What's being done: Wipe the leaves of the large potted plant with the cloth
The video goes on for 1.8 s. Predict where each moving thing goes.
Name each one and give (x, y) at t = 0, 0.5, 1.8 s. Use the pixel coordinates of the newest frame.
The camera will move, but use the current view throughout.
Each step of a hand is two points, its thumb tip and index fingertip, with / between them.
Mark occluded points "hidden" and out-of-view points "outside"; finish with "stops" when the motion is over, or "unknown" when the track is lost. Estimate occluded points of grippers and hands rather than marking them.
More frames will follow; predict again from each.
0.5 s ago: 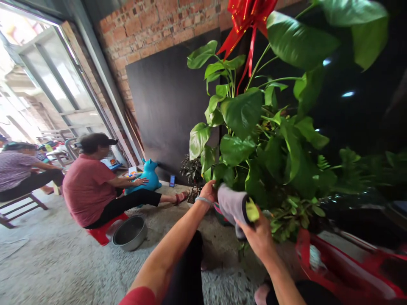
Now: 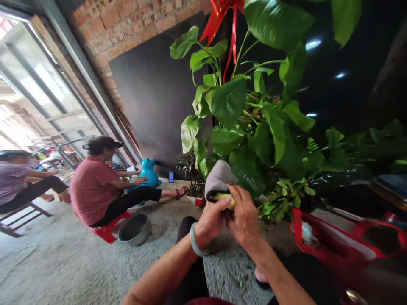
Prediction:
gray and yellow cloth: (220, 183) (217, 171) (235, 188)
left hand: (229, 200)/(228, 191) (218, 187)/(211, 182) (232, 193)/(233, 174)
right hand: (232, 207)/(229, 188) (255, 184)/(254, 189) (247, 194)/(251, 195)

